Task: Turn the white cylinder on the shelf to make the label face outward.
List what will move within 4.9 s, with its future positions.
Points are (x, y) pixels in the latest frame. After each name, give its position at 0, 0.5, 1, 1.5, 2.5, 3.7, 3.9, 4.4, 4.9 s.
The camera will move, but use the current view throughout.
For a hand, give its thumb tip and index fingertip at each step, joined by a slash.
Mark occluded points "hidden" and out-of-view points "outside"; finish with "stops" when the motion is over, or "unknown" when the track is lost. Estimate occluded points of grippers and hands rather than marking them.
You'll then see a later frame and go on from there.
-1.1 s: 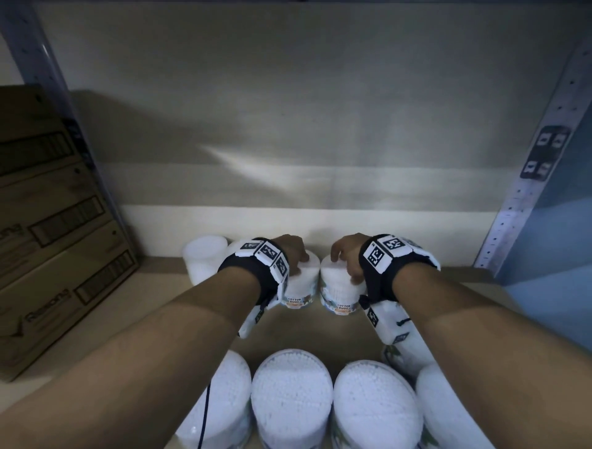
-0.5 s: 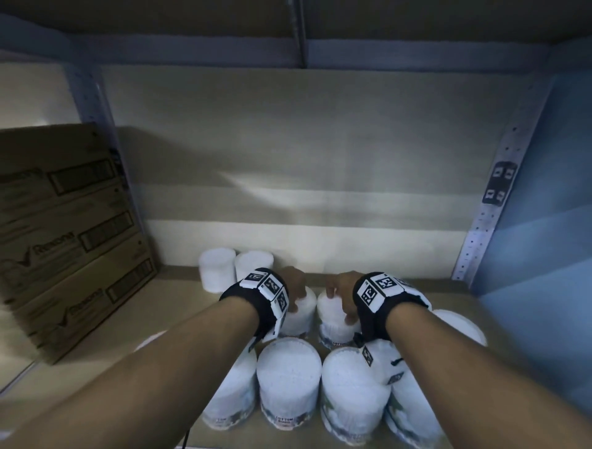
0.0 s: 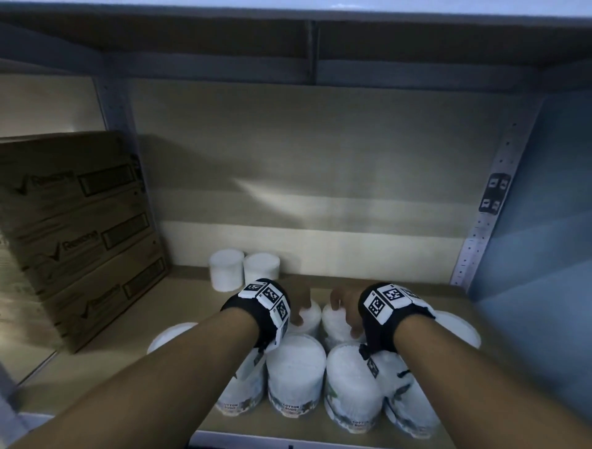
white cylinder with label: (339, 324) (328, 330) stops
left hand: (301, 319)/(306, 299) (260, 271)/(269, 259) (228, 259)/(229, 246) (227, 262)/(228, 252) (227, 265)/(230, 254) (226, 264)/(229, 254) (227, 264)/(230, 254) (227, 264)/(230, 254) (230, 258)/(231, 250)
right hand: (349, 336)/(332, 311) (311, 280)/(310, 273) (272, 261)/(278, 260) (256, 268)/(266, 260) (264, 267)/(260, 253) (253, 269)/(263, 257) (260, 270)/(258, 255) (263, 271)/(259, 257) (262, 275)/(258, 259)

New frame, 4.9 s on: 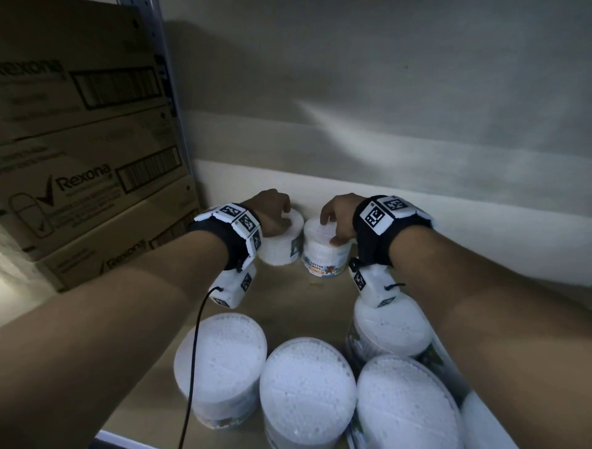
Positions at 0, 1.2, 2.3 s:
left hand: (287, 219)/(288, 208) (284, 226)/(291, 207) (281, 229)/(292, 209)

